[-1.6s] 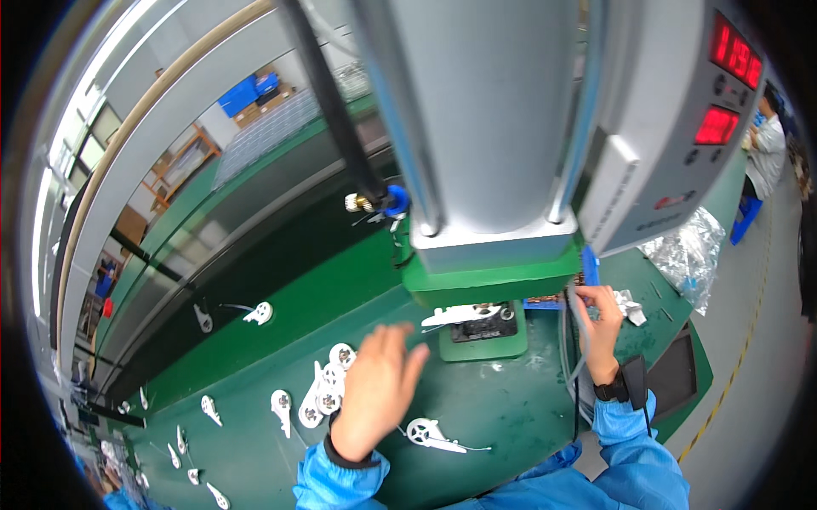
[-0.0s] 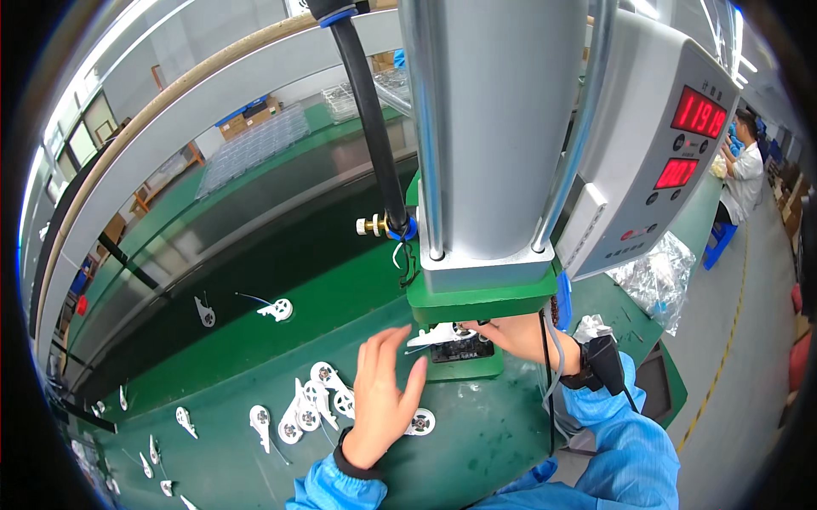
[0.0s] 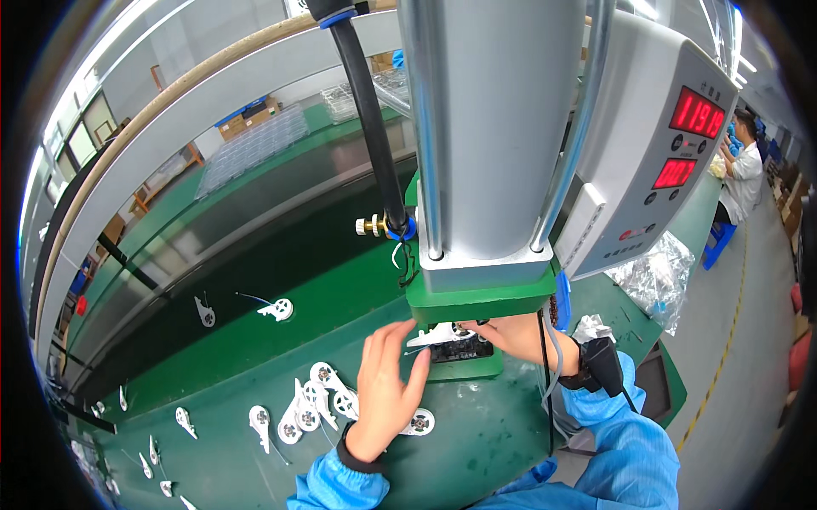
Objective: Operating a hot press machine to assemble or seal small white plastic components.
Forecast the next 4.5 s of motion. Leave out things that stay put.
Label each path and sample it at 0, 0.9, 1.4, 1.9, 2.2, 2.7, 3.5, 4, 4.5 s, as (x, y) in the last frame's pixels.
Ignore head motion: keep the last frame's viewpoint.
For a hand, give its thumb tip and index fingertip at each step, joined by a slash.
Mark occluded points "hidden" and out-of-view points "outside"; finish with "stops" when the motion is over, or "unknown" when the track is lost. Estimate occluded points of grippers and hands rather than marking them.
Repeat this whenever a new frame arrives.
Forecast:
white plastic lever with round head: (278, 310) (278, 310) (278, 310) (334, 287) (348, 282) (359, 280) (454, 339) (446, 351) (439, 362)
white plastic lever with round head: (206, 312) (206, 312) (206, 312) (206, 312) (206, 312) (206, 312) (206, 312) (206, 312) (291, 247)
left hand: (423, 354)/(409, 323) (426, 334)/(427, 317) (414, 321)/(425, 314) (334, 303)/(331, 278) (342, 294)/(333, 283) (359, 280)/(351, 283) (448, 323)/(448, 313) (443, 329)/(443, 325) (324, 264)/(322, 246)
right hand: (471, 333)/(463, 312) (533, 327)/(527, 320) (520, 334)/(515, 323) (534, 336)/(531, 328) (539, 335)/(539, 326) (545, 337)/(546, 329) (545, 336)/(546, 327) (548, 334)/(550, 325) (539, 347)/(542, 340)

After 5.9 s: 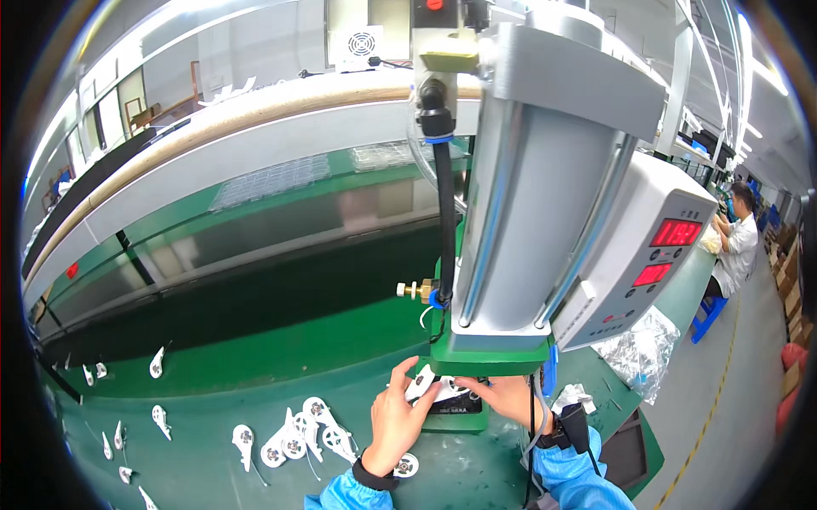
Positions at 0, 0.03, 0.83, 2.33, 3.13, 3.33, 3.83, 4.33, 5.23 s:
white plastic lever with round head: (420, 381) (418, 382) (415, 379) (417, 370) (454, 383) (458, 394) stops
white plastic lever with round head: (405, 465) (405, 465) (405, 465) (405, 465) (405, 465) (405, 465) (409, 452) (431, 390) (423, 378)
left hand: (437, 387)/(412, 360) (436, 387)/(412, 360) (433, 383)/(420, 366) (423, 379)/(412, 347) (455, 393)/(444, 366) (411, 449)/(395, 419) (400, 457)/(389, 452) (432, 390)/(423, 386) (425, 393)/(430, 389)
right hand: (461, 384)/(460, 372) (460, 385)/(459, 373) (540, 381)/(535, 366) (504, 399)/(510, 388) (530, 393)/(530, 385) (536, 394)/(538, 387) (534, 393)/(535, 383) (534, 406)/(537, 399) (465, 387)/(461, 374)

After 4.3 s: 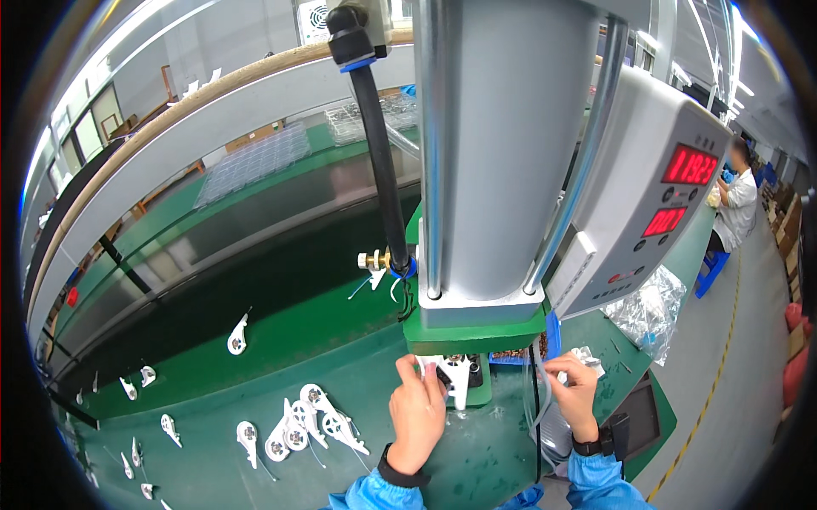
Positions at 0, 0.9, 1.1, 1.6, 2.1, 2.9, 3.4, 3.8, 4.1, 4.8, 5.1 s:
white plastic lever with round head: (458, 380) (454, 379) (465, 373) (461, 377) (356, 253) (356, 253) (356, 253) (356, 253) (356, 253) hidden hidden
white plastic lever with round head: (428, 367) (418, 355) (431, 363) (425, 366) (371, 347) (406, 319) (386, 295) (442, 369) stops
white plastic lever with round head: (237, 337) (237, 337) (237, 337) (237, 337) (237, 337) (237, 337) (237, 337) (237, 337) (237, 337) (343, 287) (354, 298)
left hand: (430, 366)/(420, 363) (423, 370)/(428, 365) (443, 375)/(451, 360) (439, 377)/(455, 362) (384, 365)/(389, 352) (411, 345)/(409, 351) (383, 312)/(390, 329) (436, 366)/(410, 393) (435, 365)/(407, 389) (381, 285)/(378, 267) (379, 291)/(372, 269)
right hand: (541, 376)/(543, 368) (465, 360)/(460, 346) (474, 353)/(469, 339) (468, 366)/(460, 355) (562, 364)/(562, 351) (516, 376)/(516, 359) (507, 373)/(510, 354) (501, 373)/(508, 353) (501, 372)/(512, 361) (502, 374)/(499, 362) (493, 367)/(496, 357)

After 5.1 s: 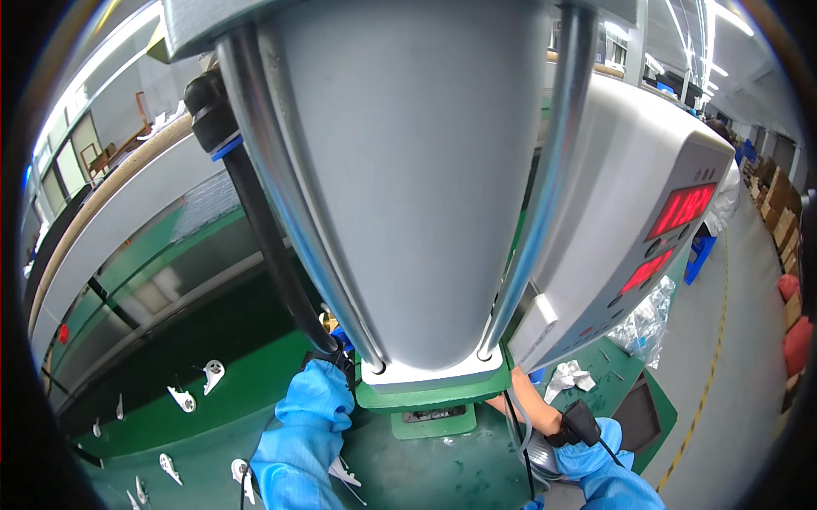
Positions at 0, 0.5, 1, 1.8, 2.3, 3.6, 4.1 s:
white plastic lever with round head: (428, 400) (428, 398) (428, 398) (410, 406) (406, 405) (349, 322) (330, 254)
white plastic lever with round head: (335, 332) (359, 355) (328, 440) stops
white plastic lever with round head: (213, 375) (213, 375) (213, 375) (213, 375) (213, 375) (213, 375) (315, 326)
left hand: (365, 315)/(356, 293) (360, 357)/(355, 358) (354, 375)/(353, 357) (382, 398)/(392, 395) (384, 402)/(394, 398) (332, 324)/(345, 317) (321, 335)/(317, 331)
right hand: (483, 389)/(485, 379) (496, 376)/(503, 371) (505, 385)/(509, 379) (442, 394)/(436, 382) (539, 373)/(540, 354) (514, 376)/(505, 373) (492, 388)/(489, 380)

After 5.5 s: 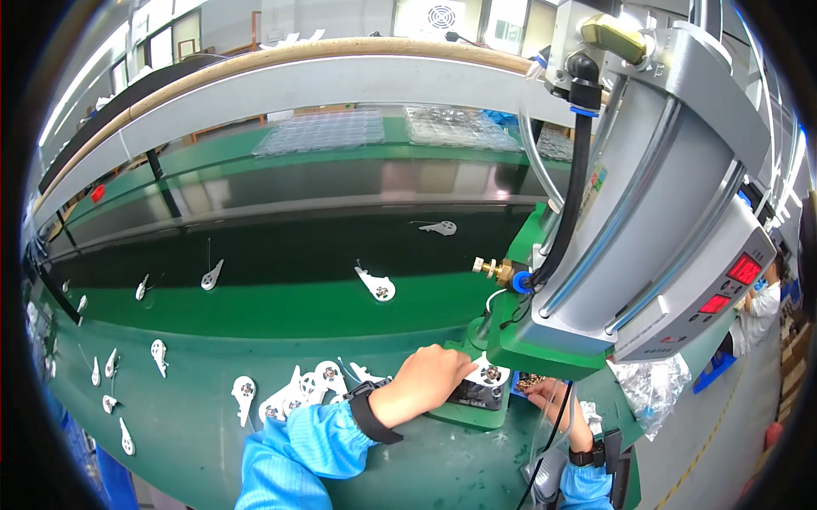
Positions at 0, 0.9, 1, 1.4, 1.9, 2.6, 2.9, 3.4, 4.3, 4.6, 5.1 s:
white plastic lever with round head: (378, 286) (410, 305) (415, 301) (441, 328) (467, 336) (459, 348) (451, 347) (435, 356) (411, 386) (411, 393) (407, 412)
white plastic lever with round head: (212, 275) (212, 275) (212, 275) (212, 275) (212, 275) (212, 275) (212, 275) (212, 275) (212, 275) (212, 275) (345, 278)
left hand: (474, 365)/(458, 371) (414, 309)/(403, 302) (411, 306)/(404, 303) (443, 356)/(445, 323) (467, 352)/(456, 335) (461, 367)/(448, 360) (448, 367)/(450, 352) (447, 366)/(441, 360) (423, 345)/(427, 332) (404, 399)/(401, 374) (345, 283)/(347, 271)
right hand: (529, 399)/(529, 391) (547, 383)/(555, 376) (553, 378)/(558, 374) (573, 422)/(575, 415) (505, 385)/(503, 374) (620, 385)/(628, 374) (555, 387)/(553, 376) (537, 409)/(533, 395) (533, 403)/(535, 394) (535, 404)/(537, 395) (540, 405)/(541, 399)

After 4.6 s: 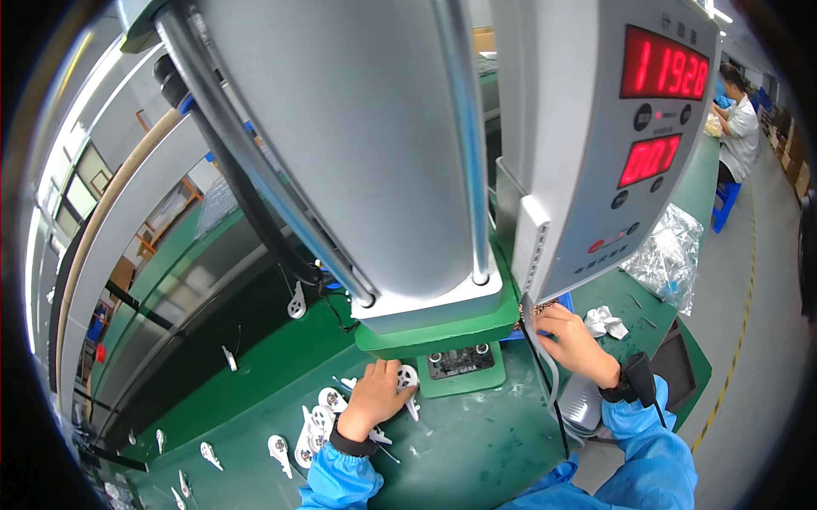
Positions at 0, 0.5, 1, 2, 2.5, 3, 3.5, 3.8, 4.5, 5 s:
white plastic lever with round head: (407, 384) (405, 406) (405, 406) (405, 406) (405, 406) (405, 406) (405, 406) (405, 406) hidden hidden
white plastic lever with round head: (296, 302) (309, 306) (310, 320) (458, 349) (452, 342) (444, 342) (428, 351) (428, 351) (441, 347) (440, 348)
white plastic lever with round head: (230, 358) (230, 358) (230, 358) (230, 358) (230, 358) (230, 358) (300, 311) (312, 313) (379, 325) (368, 331)
left hand: (409, 389)/(397, 367) (320, 305)/(316, 294) (318, 332)/(302, 321) (418, 374)/(441, 345) (419, 376)/(436, 343) (421, 388)/(438, 350) (295, 312)/(295, 297) (311, 320)/(312, 327) (401, 336)/(400, 337) (403, 341)/(402, 342)
right hand: (533, 341)/(530, 332) (538, 341)/(536, 334) (541, 338)/(540, 329) (550, 347)/(551, 337) (554, 310)/(555, 302) (553, 303)/(555, 296) (557, 312)/(558, 306) (555, 305)/(556, 296) (474, 339)/(471, 326) (481, 339)/(474, 329)

